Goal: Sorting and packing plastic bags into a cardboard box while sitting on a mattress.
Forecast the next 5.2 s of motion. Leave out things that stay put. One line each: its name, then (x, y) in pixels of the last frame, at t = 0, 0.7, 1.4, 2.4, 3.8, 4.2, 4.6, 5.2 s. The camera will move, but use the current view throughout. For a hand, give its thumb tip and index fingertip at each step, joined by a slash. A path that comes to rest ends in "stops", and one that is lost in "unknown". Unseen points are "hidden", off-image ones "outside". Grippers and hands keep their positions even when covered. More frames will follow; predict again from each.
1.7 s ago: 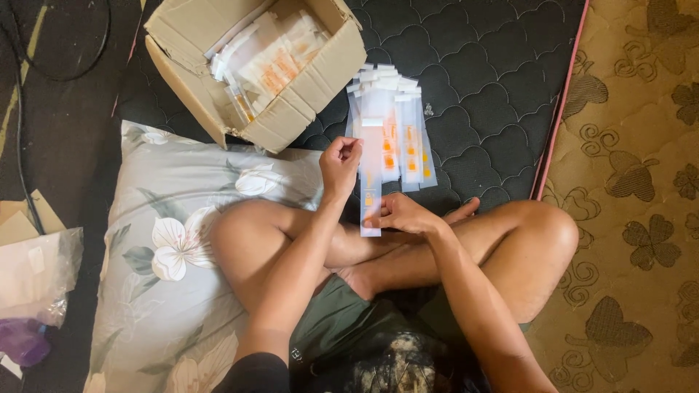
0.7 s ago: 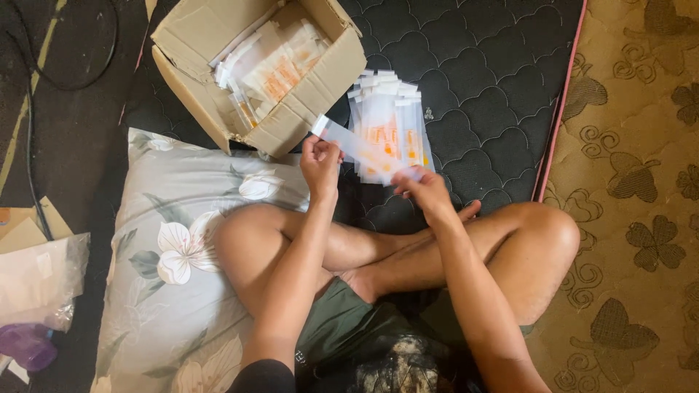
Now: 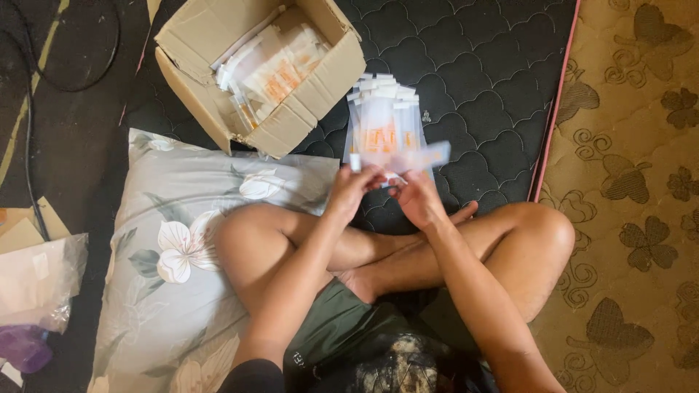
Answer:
translucent plastic bag with orange print: (401, 159) (389, 158) (390, 158) (392, 160) (369, 188) (373, 190) (372, 189) (399, 173)
left hand: (379, 167)/(376, 166) (357, 161)/(354, 163) (350, 158)/(351, 156) (354, 163)/(354, 160) (356, 152)/(355, 151) (364, 154)/(362, 152) (360, 152)/(356, 146) (387, 191)/(386, 175)
right hand: (408, 170)/(405, 172) (432, 161)/(435, 165) (437, 163)/(440, 162) (443, 162)/(444, 161) (372, 205)/(373, 204) (373, 227)/(372, 221) (374, 226)/(371, 219) (405, 180)/(405, 179)

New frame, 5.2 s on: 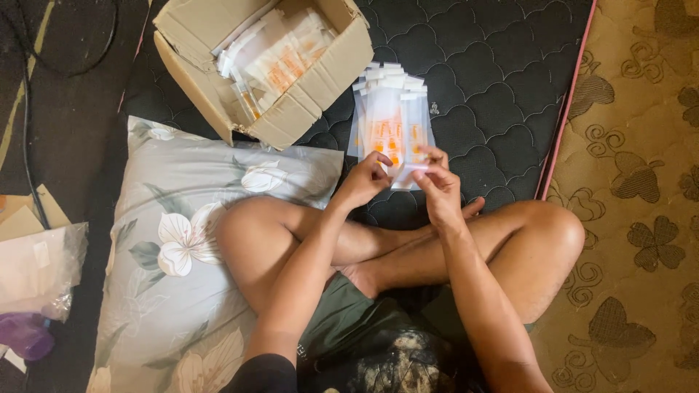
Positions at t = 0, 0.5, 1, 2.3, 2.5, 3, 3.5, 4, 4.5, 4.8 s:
translucent plastic bag with orange print: (405, 166) (397, 168) (377, 170) (371, 168) (371, 169) (367, 161) (375, 149) (395, 146) hidden hidden
left hand: (392, 184)/(391, 167) (388, 164)/(389, 161) (370, 148)/(371, 147) (364, 146)/(363, 142) (364, 147)/(363, 142) (353, 143)/(352, 137) (353, 143)/(350, 139) (369, 153)/(370, 130) (370, 143)/(367, 134) (286, 76)/(292, 78)
right hand: (412, 173)/(411, 172) (431, 160)/(398, 160) (407, 167)/(382, 177) (380, 212)/(375, 213) (380, 213)/(375, 213) (384, 206)/(384, 202) (416, 169)/(420, 163) (417, 176)/(422, 174) (395, 180)/(406, 177) (351, 100)/(356, 85)

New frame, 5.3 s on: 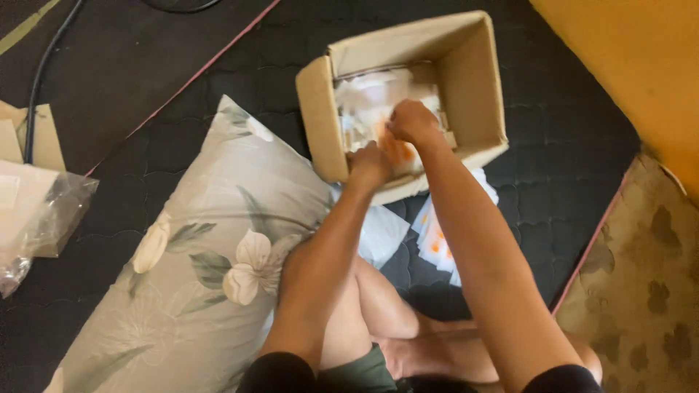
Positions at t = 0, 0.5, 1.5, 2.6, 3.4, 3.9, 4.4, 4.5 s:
translucent plastic bag with orange print: (393, 131) (391, 117) (519, 284) (540, 301) (519, 260) (512, 256) stops
left hand: (384, 163)/(378, 151) (390, 134)/(375, 126) (505, 274)/(504, 266) (536, 283)/(528, 283) (485, 234)/(480, 233) (473, 231)/(468, 233) (471, 231)/(465, 235) (476, 235)/(471, 234)
right hand: (388, 123)/(393, 123) (395, 100)/(393, 101) (529, 300)/(522, 300) (545, 315)/(541, 304) (549, 280)/(550, 281) (555, 278)/(550, 274) (557, 278)/(551, 272) (549, 276)/(547, 270)

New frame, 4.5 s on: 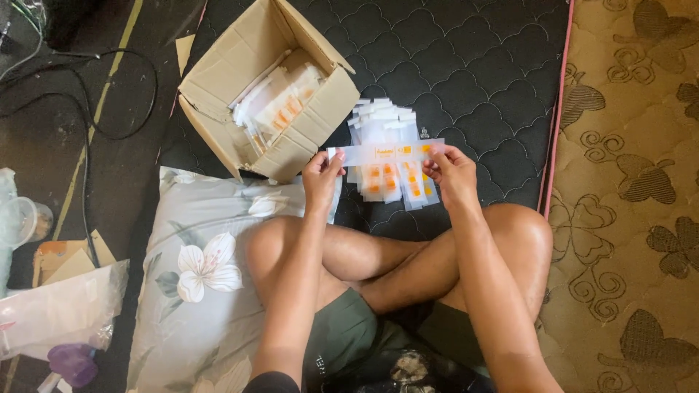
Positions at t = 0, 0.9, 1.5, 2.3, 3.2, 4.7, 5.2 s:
translucent plastic bag with orange print: (386, 153) (388, 154) (388, 177) (369, 196) (369, 201) (412, 157) (401, 154)
left hand: (342, 154)/(342, 155) (343, 155)/(343, 157) (381, 177)/(381, 166) (354, 154)/(353, 152) (356, 158)/(355, 154) (359, 161)/(362, 165) (346, 157)/(350, 155)
right hand: (433, 152)/(430, 148) (434, 154)/(432, 154) (387, 174)/(388, 172) (374, 235)/(368, 230) (373, 242)/(374, 236) (412, 159)/(413, 158) (430, 153)/(432, 156)

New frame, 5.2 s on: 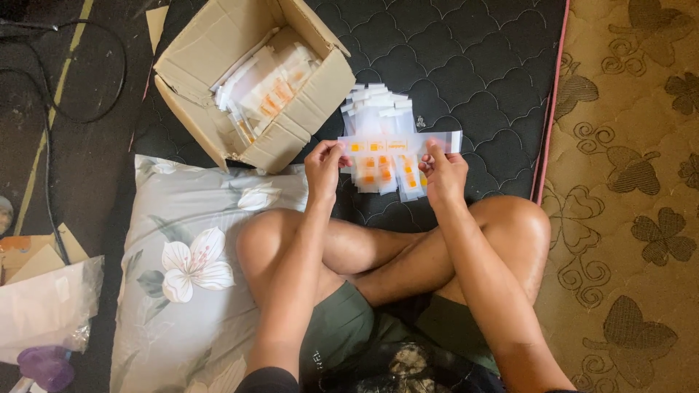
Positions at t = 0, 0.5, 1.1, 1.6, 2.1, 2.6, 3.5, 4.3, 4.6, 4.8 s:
translucent plastic bag with orange print: (400, 144) (403, 143) (412, 150) (377, 173) (370, 180) (370, 180) (370, 180) (379, 169) (394, 170) (389, 173)
left hand: (343, 146)/(347, 145) (346, 145)/(350, 144) (365, 173)/(366, 165) (369, 156)/(370, 156) (360, 147)/(358, 145) (360, 148)/(359, 145) (358, 148)/(357, 145) (367, 168)/(361, 146) (375, 181)/(384, 175) (378, 162)/(380, 158)
right hand: (429, 143)/(431, 146) (432, 141)/(434, 145) (434, 137)/(433, 136) (375, 178)/(380, 168) (372, 225)/(375, 218) (375, 225)/(376, 218) (373, 224)/(376, 219) (375, 178)/(384, 175) (406, 154)/(400, 156) (403, 148)/(382, 155)

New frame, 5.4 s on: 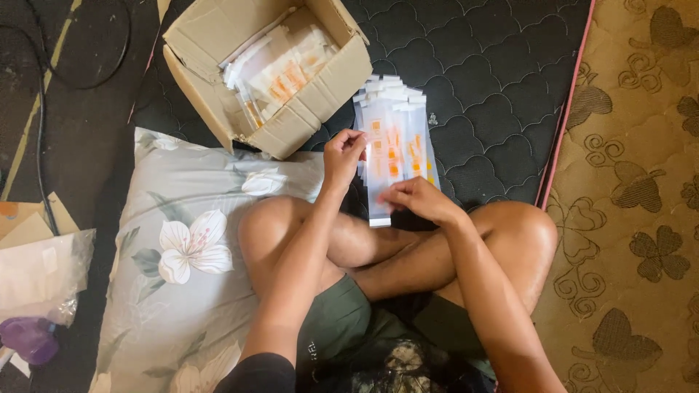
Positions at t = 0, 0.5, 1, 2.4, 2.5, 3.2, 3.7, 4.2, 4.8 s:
translucent plastic bag with orange print: (378, 170) (380, 172) (380, 173) (449, 162) (440, 160) (415, 140) (418, 142) (419, 142) (442, 152)
left hand: (365, 138)/(367, 138) (369, 141)/(372, 140) (370, 142)/(372, 140) (403, 165)/(400, 162) (398, 158)/(396, 160) (359, 136)/(362, 139) (362, 136)/(365, 138) (362, 137)/(365, 138) (391, 174)/(393, 172)
right hand: (385, 192)/(379, 201) (390, 214)/(383, 223) (389, 216)/(383, 224) (400, 155)/(405, 158) (407, 154)/(412, 156) (450, 142)/(452, 145) (455, 143)/(456, 149) (454, 144)/(457, 151) (468, 140)/(469, 140)

